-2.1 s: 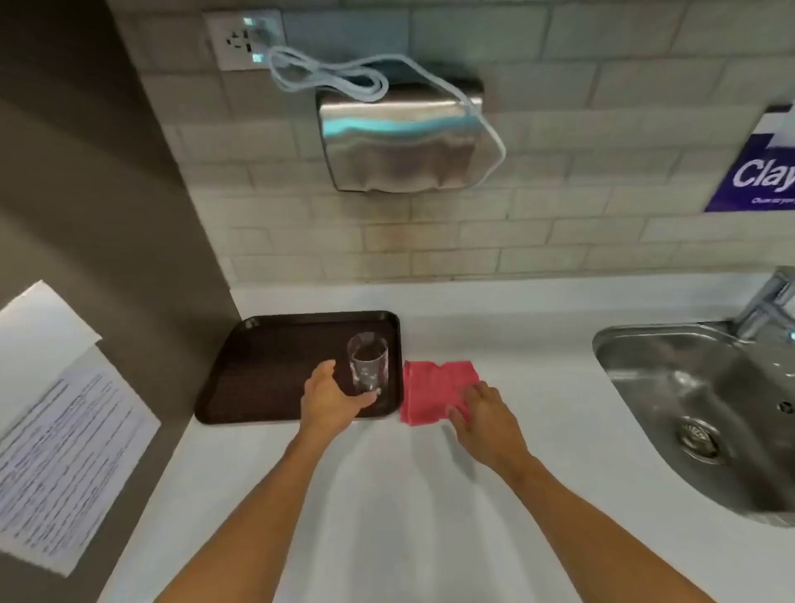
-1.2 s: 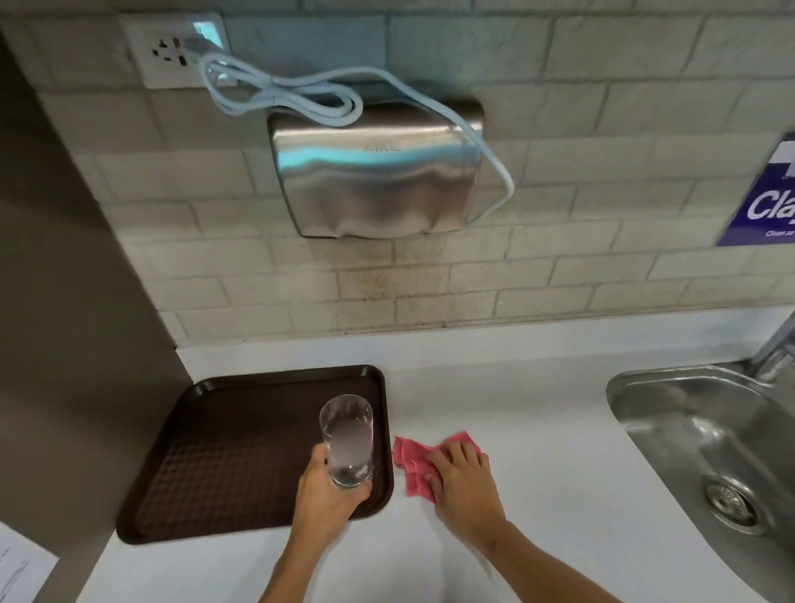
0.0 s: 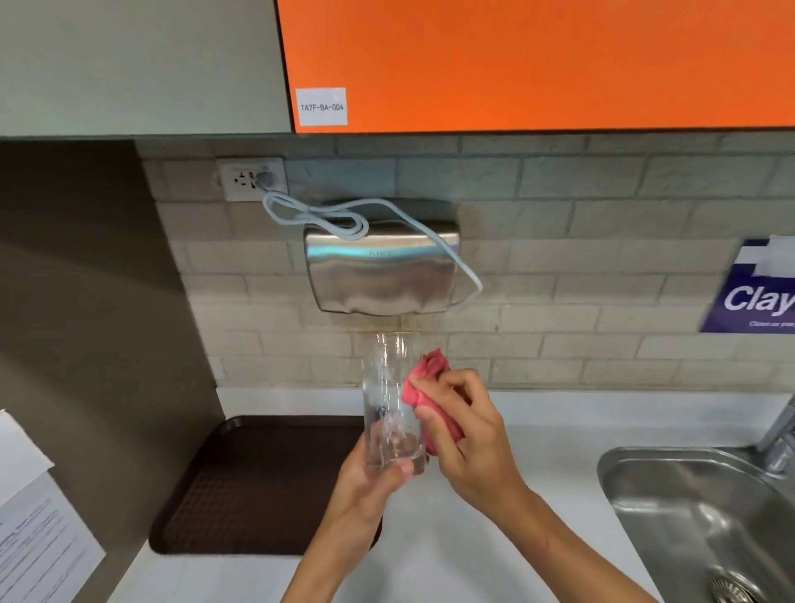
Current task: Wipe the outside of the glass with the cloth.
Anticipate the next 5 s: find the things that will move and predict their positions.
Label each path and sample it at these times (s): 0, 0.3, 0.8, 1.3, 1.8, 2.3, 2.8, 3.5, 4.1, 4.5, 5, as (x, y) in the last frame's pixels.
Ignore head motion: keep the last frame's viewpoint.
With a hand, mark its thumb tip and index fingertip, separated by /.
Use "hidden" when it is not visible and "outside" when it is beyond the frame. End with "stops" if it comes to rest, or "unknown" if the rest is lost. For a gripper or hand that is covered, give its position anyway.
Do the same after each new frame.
clear drinking glass: (393, 403) (393, 395) (385, 356) (384, 342) (391, 372) (397, 377) (408, 392) (402, 367) (414, 358) (432, 384) (439, 384)
pink cloth: (429, 392) (427, 426) (412, 381) (401, 356) (398, 363) (402, 371) (413, 353) (403, 401) (374, 427) (400, 320) (397, 328)
left hand: (413, 455)/(408, 419) (415, 444)/(406, 412) (404, 407)/(401, 380) (400, 408)/(402, 382) (417, 458)/(399, 418) (426, 464)/(404, 421) (439, 476)/(417, 433) (437, 442)/(419, 401) (444, 448)/(436, 418) (463, 467)/(447, 420) (466, 456)/(449, 413)
right hand: (429, 400)/(417, 369) (423, 439)/(410, 413) (411, 382)/(406, 346) (397, 379)/(397, 344) (399, 385)/(400, 355) (399, 392)/(398, 367) (412, 356)/(412, 337) (396, 420)/(391, 398) (391, 446)/(379, 419) (423, 341)/(414, 299) (411, 335)/(406, 309)

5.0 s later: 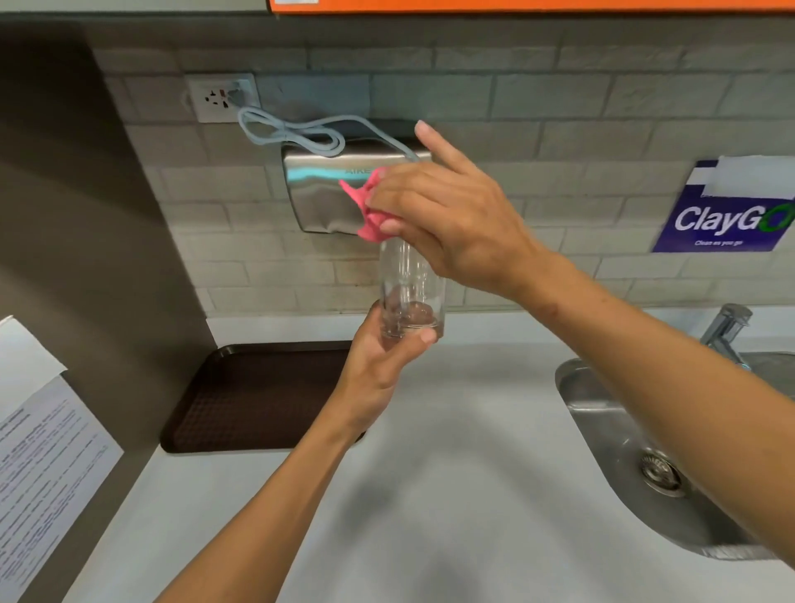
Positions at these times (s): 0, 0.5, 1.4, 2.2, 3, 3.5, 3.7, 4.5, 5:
clear drinking glass: (411, 274) (413, 274) (379, 247) (367, 251) (387, 241) (379, 247) (380, 252) (392, 250) (376, 256)
pink cloth: (371, 208) (370, 216) (461, 257) (383, 234) (412, 236) (401, 246) (413, 261) (411, 242) (400, 240)
left hand: (433, 324)/(421, 299) (437, 323)/(426, 304) (401, 310)/(388, 281) (410, 310)/(405, 280) (399, 299)/(402, 276) (405, 303)/(402, 288) (400, 310)/(400, 293) (390, 296)/(412, 295) (341, 277)/(389, 278)
right hand: (384, 212)/(380, 197) (388, 227)/(378, 208) (485, 234)/(465, 228) (386, 256)/(381, 218) (411, 187)/(395, 191) (395, 185)/(386, 203) (426, 203)/(383, 229) (366, 218)/(387, 214) (356, 221)/(385, 204)

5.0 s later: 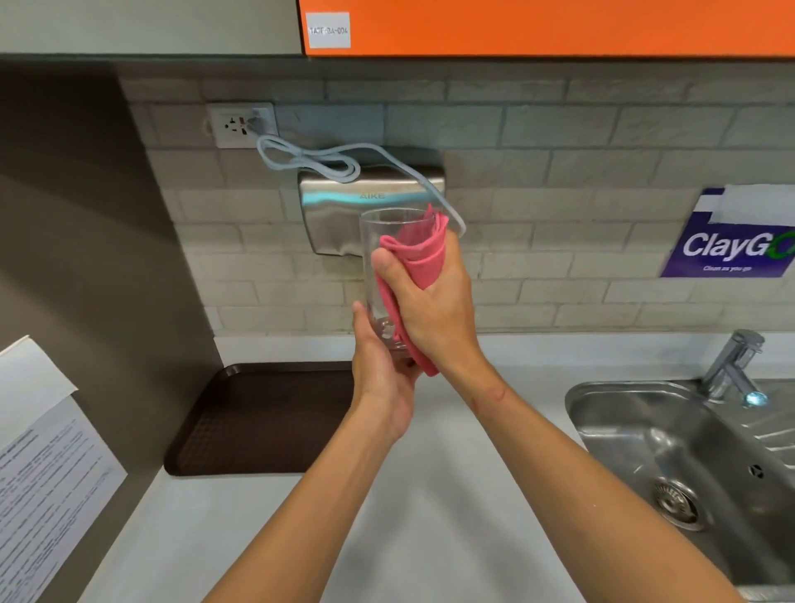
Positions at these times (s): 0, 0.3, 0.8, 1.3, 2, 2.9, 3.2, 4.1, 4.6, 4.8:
clear drinking glass: (391, 281) (385, 279) (404, 284) (398, 271) (405, 261) (404, 277) (407, 259) (420, 293) (423, 276) (430, 280)
pink cloth: (417, 267) (417, 292) (436, 258) (413, 294) (428, 296) (438, 229) (420, 293) (443, 264) (448, 267) (457, 253)
left hand: (356, 302)/(403, 302) (355, 307)/(401, 311) (362, 301)/(404, 313) (357, 300)/(418, 308) (368, 285)/(424, 298) (374, 297)/(418, 311) (366, 289)/(413, 287) (397, 306)/(446, 330) (394, 292)/(447, 293) (410, 289)/(459, 317)
right hand: (376, 249)/(403, 231) (374, 288)/(384, 269) (419, 203)/(419, 220) (354, 309)/(401, 250) (379, 291)/(397, 278) (402, 188)/(416, 174) (364, 301)/(410, 255) (416, 226)/(429, 218) (377, 281)/(452, 229) (424, 208)/(438, 211)

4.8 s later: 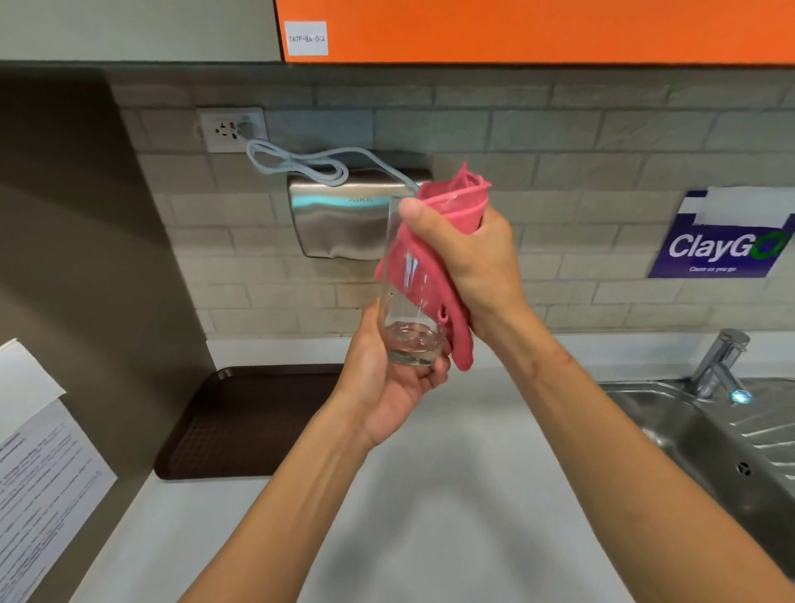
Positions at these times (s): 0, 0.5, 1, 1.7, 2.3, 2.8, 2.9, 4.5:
clear drinking glass: (414, 281) (412, 262) (397, 272) (406, 284) (409, 271) (400, 275) (405, 279) (407, 273)
pink cloth: (437, 254) (422, 284) (420, 275) (428, 276) (428, 260) (388, 255) (393, 239) (410, 228)
left hand: (394, 289)/(443, 317) (357, 292)/(396, 302) (367, 292)/(412, 295) (390, 304)/(435, 321) (361, 290)/(408, 294) (366, 282)/(408, 273) (375, 279)/(420, 283) (387, 285)/(431, 298)
right hand: (403, 210)/(420, 213) (342, 289)/(423, 249) (389, 234)/(393, 244) (395, 223)/(406, 251) (376, 220)/(409, 232) (374, 272)/(383, 209) (363, 262)/(370, 195) (396, 207)/(414, 146)

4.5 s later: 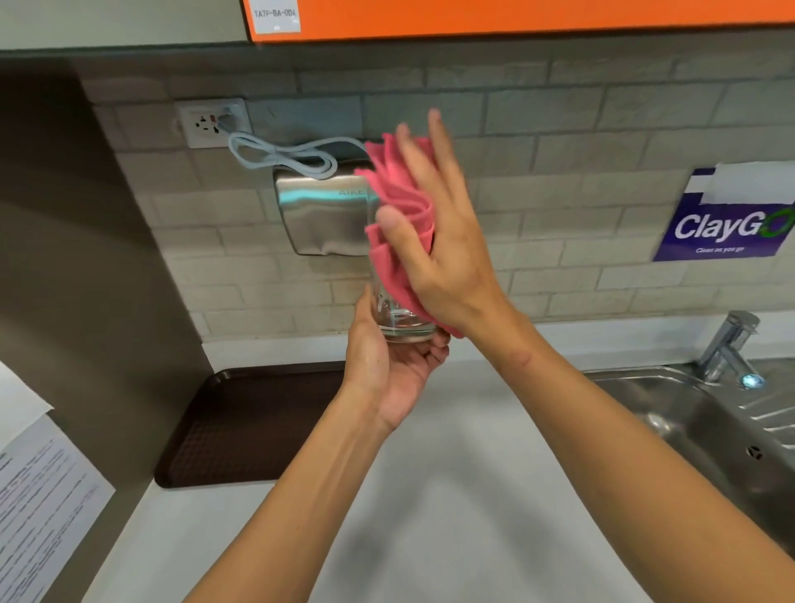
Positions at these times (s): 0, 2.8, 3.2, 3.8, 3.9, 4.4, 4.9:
clear drinking glass: (402, 271) (386, 258) (383, 258) (392, 253) (385, 240) (386, 253) (385, 267)
pink cloth: (404, 224) (411, 219) (403, 260) (417, 193) (403, 207) (406, 212) (395, 299)
left hand: (382, 285)/(429, 297) (351, 277)/(413, 296) (376, 275)/(426, 306) (350, 278)/(408, 301) (345, 266)/(408, 278) (350, 279)/(416, 294) (348, 287)/(411, 283)
right hand: (387, 202)/(405, 132) (352, 203)/(401, 180) (364, 245)/(371, 252) (358, 156)/(417, 145) (340, 187)/(400, 171) (347, 176)/(387, 185) (331, 287)/(399, 238)

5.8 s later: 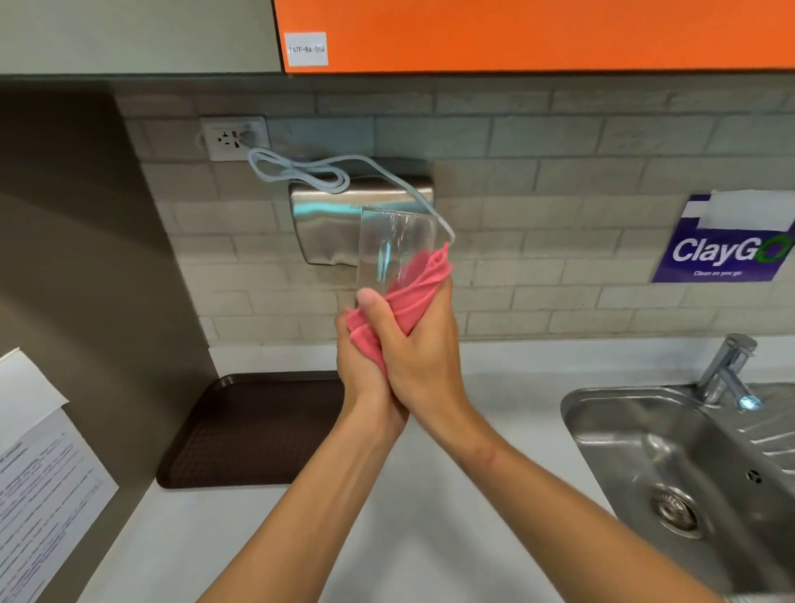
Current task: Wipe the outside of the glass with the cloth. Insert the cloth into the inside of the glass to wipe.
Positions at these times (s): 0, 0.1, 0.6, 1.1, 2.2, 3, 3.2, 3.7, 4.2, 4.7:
clear drinking glass: (394, 271) (393, 270) (392, 312) (396, 322) hidden hidden hidden (386, 284) (395, 282) (372, 286)
pink cloth: (404, 301) (409, 284) (433, 279) (420, 259) hidden (381, 254) (378, 306) (392, 333) (397, 330) (397, 338)
left hand: (365, 301)/(405, 303) (359, 302)/(404, 303) (349, 309)/(381, 329) (367, 324)/(390, 322) unknown
right hand: (362, 289)/(398, 264) (375, 279)/(422, 237) (360, 197)/(401, 262) (439, 209)/(404, 225) unknown

